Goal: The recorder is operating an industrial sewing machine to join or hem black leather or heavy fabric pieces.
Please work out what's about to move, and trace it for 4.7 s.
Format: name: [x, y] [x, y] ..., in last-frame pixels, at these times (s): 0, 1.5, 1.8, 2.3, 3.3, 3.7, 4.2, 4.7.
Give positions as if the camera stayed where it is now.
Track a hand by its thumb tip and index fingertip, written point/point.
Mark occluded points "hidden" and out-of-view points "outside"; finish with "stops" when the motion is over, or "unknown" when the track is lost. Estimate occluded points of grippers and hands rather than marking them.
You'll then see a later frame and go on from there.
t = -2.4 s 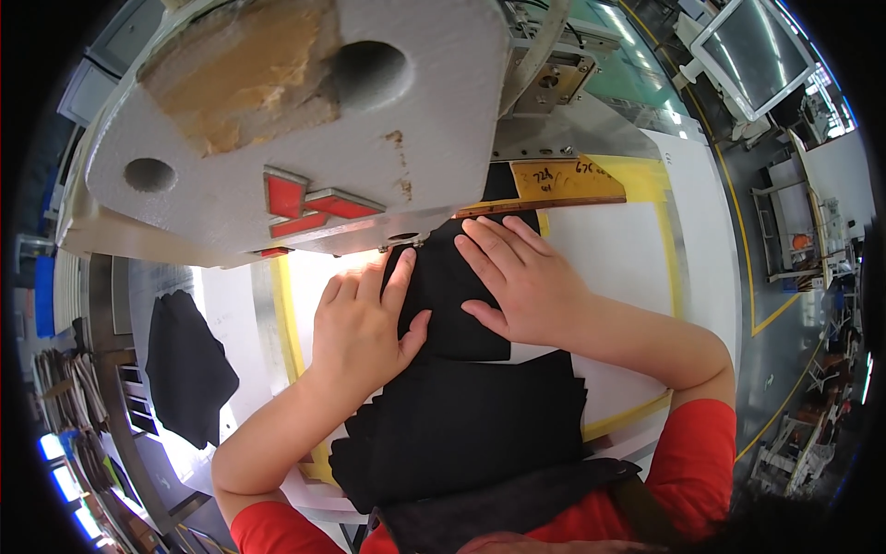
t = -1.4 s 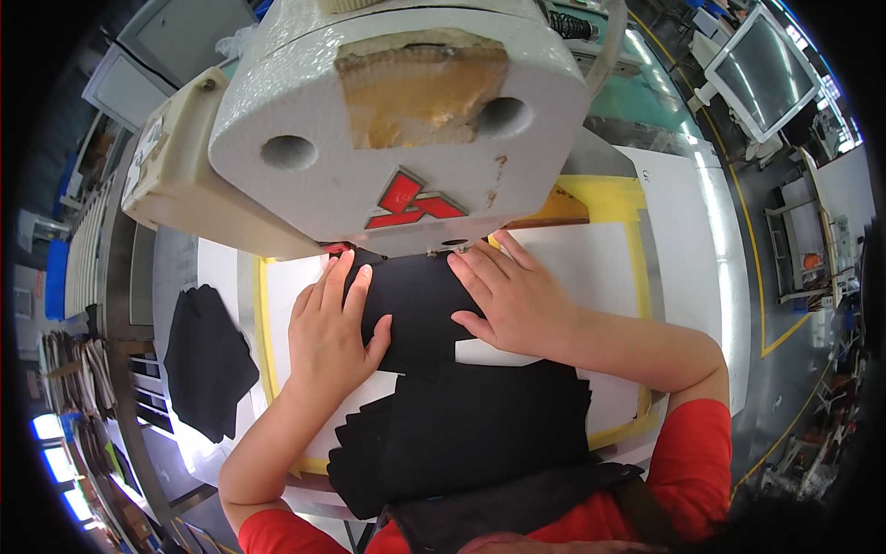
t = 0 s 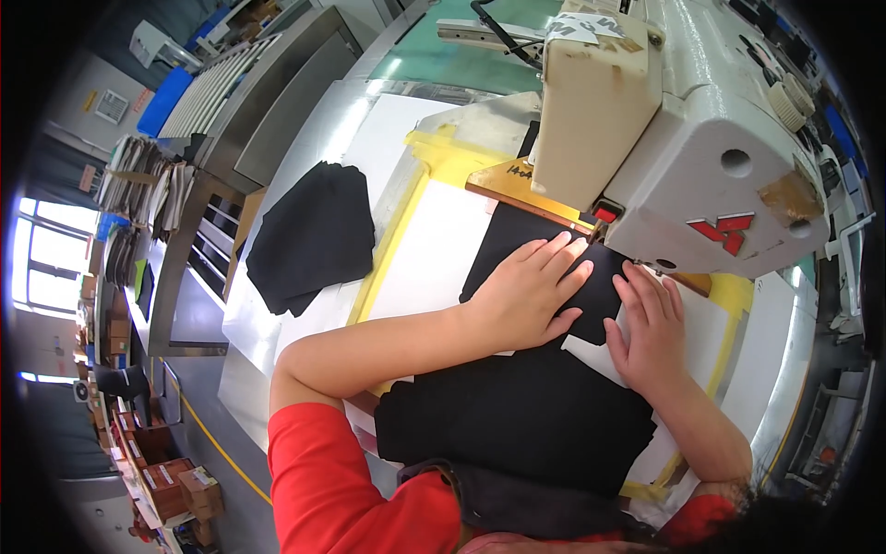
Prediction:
black fabric piece: [547, 270] [556, 269] [583, 261] [777, 498] hidden hidden hidden hidden
black fabric piece: hidden [433, 293] [468, 321] [445, 303] [461, 287] [474, 278] [463, 274] [429, 230]
stack of black fabric pieces: [512, 415] [512, 415] [512, 415] [512, 415] [517, 408] [467, 417] [490, 397] [490, 397]
left hand: [573, 311]/[587, 264] [436, 315]/[419, 300] [479, 289]/[473, 259] [460, 259]/[443, 245] [459, 220]/[450, 209] [471, 214]/[459, 200] [472, 228]/[458, 209] [437, 166]/[440, 150]
right hand: [611, 322]/[622, 276] [559, 303]/[548, 267] [605, 301]/[609, 272] unknown

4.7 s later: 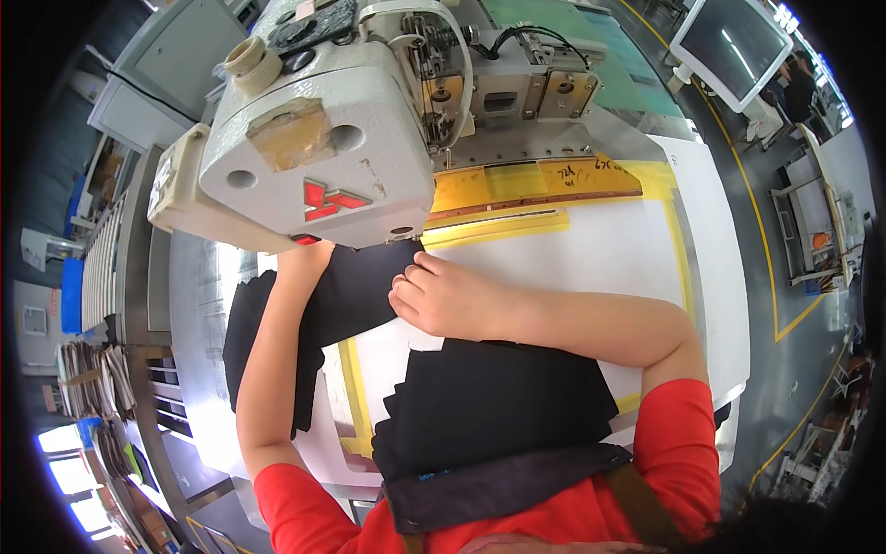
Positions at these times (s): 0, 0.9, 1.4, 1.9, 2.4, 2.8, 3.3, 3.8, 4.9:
black fabric piece: [354, 288] [362, 279] [492, 222] [491, 217] [492, 217] [491, 219] [488, 222] [482, 217] [482, 217]
black fabric piece: hidden hidden hidden hidden hidden hidden hidden [496, 375] [515, 293]
left hand: [328, 222]/[323, 206] [320, 222]/[313, 212] [475, 303]/[475, 247] [475, 295]/[466, 239] [465, 298]/[461, 245] [471, 299]/[464, 247] [468, 300]/[456, 247] [478, 371]/[474, 331] [462, 302]/[442, 280]
right hand: [420, 308]/[399, 291] [429, 276]/[412, 259] [523, 276]/[522, 225] [519, 276]/[526, 217] [516, 284]/[525, 226] [528, 280]/[534, 226] [518, 285]/[531, 231] [518, 380]/[515, 343] [524, 242]/[521, 239]

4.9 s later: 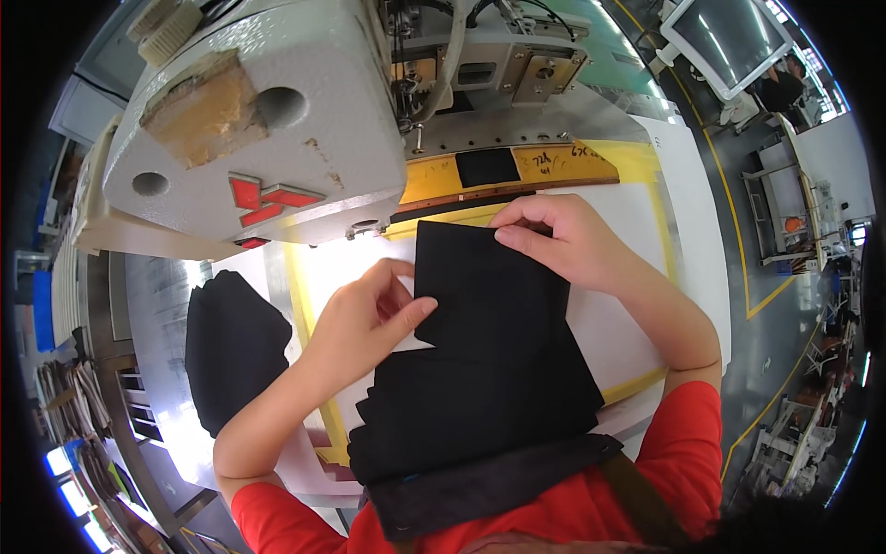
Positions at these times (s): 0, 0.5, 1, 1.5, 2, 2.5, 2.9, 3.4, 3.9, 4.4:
black fabric piece: [457, 205] [457, 205] [457, 205] [457, 205] [462, 206] [458, 207] [458, 207] [476, 205] hidden hidden
black fabric piece: [490, 288] [465, 279] [471, 277] [495, 289] [522, 297] [515, 298] [522, 302] [500, 300] [459, 264] [459, 265]
left hand: [432, 300]/[409, 276] [436, 294]/[419, 249] [442, 294]/[427, 238] [445, 307]/[433, 256] [435, 295]/[423, 238] [430, 299]/[417, 240] [434, 299]/[420, 239] [422, 294]/[423, 263] [438, 297]/[419, 244] [442, 295]/[425, 239]
right hand: [499, 233]/[494, 229] [426, 215]/[450, 209] [433, 211]/[458, 205] [449, 229]/[477, 220] [507, 260]/[526, 253] [500, 260]/[515, 249] [507, 259]/[521, 250] [476, 253]/[495, 244] [433, 211]/[457, 209] [435, 213]/[461, 209]

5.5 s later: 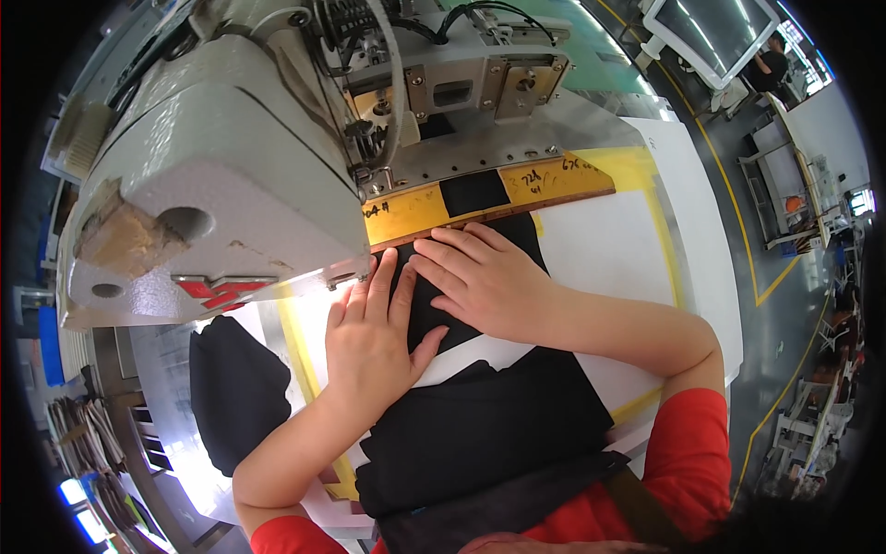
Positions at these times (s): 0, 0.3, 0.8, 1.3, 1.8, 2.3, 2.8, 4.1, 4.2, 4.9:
left hand: [435, 329]/[408, 264] [431, 334]/[402, 267] [423, 336]/[403, 269] [433, 333]/[405, 268] [441, 328]/[412, 268] [441, 327]/[411, 267] [438, 328]/[409, 268] [426, 326]/[399, 271] [425, 326]/[398, 271] [493, 318]/[477, 256]
right hand: [441, 300]/[419, 262] [501, 292]/[487, 243] [502, 306]/[499, 250] [482, 306]/[474, 243] [474, 311]/[457, 254] [474, 309]/[457, 251] [473, 312]/[455, 253] [478, 310]/[471, 252] [481, 309]/[474, 251] [524, 293]/[515, 241]

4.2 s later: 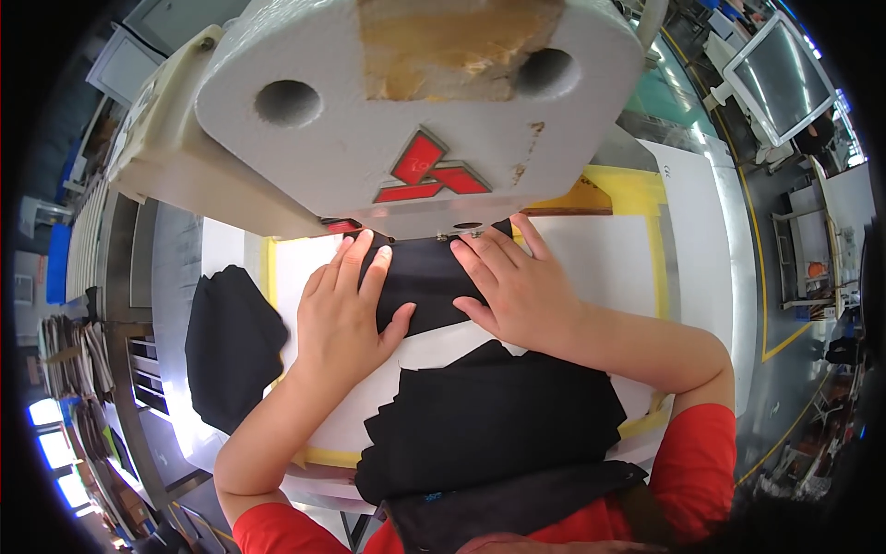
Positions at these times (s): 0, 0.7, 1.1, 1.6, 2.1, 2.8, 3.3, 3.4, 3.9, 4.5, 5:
black fabric piece: [426, 284] [448, 278] [435, 276] [428, 270] [444, 268] [445, 276] [486, 243] [510, 228] [776, 330] hidden hidden
black fabric piece: hidden hidden hidden [225, 358] [225, 358] [224, 347] [354, 364] [397, 371] [403, 329] [408, 329] [365, 297]
left hand: [402, 307]/[385, 250] [468, 314]/[461, 250] [482, 311]/[470, 246] [485, 308]/[469, 246] [426, 304]/[413, 253] [199, 317]/[185, 314] [295, 372]/[285, 364] [354, 347]/[343, 319] [375, 273]/[370, 251] [370, 273]/[369, 255] [327, 246]/[322, 240]
right hand: [458, 303]/[461, 245] [504, 297]/[505, 244] [515, 294]/[508, 241] [523, 284]/[512, 240] [521, 309]/[505, 271] [483, 290]/[462, 273] [526, 276]/[514, 251] [571, 258]/[573, 236] [803, 348]/[809, 343] [743, 369]/[748, 363] [434, 304]/[417, 295]

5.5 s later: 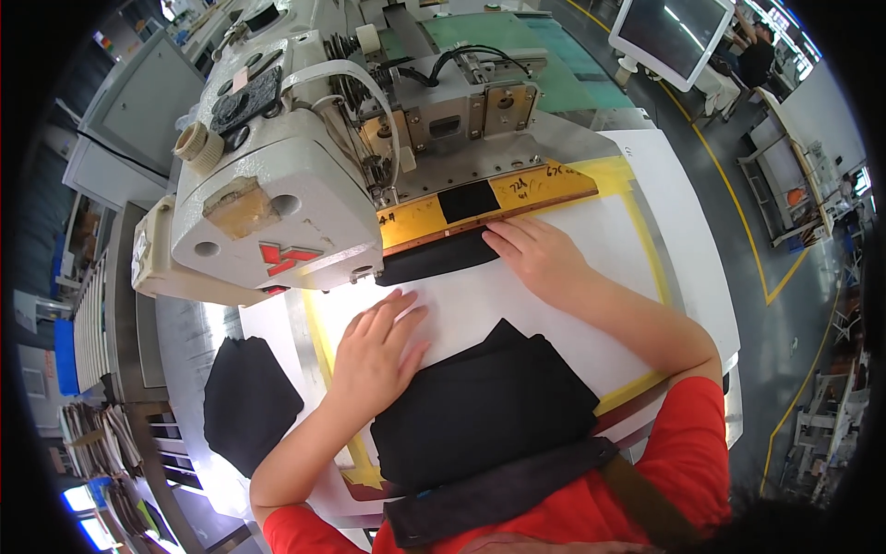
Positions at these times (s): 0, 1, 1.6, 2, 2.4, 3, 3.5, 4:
black fabric piece: [440, 256] [451, 242] [450, 244] [445, 245] [449, 243] [453, 240] [453, 240] hidden
black fabric piece: hidden hidden hidden hidden hidden [462, 388] [472, 332] [461, 296]
left hand: [419, 339]/[415, 307] [448, 322]/[433, 269] [447, 323]/[426, 272] [441, 323]/[420, 271] [446, 325]/[425, 274] [451, 416]/[439, 389] [419, 317]/[414, 305] [434, 323]/[424, 293]
right hand: [508, 259]/[489, 233] [486, 299]/[487, 241] [493, 297]/[492, 242] [488, 300]/[488, 244] [494, 299]/[491, 248] [490, 417]/[488, 400] [503, 287]/[504, 277] [434, 255]/[454, 248]

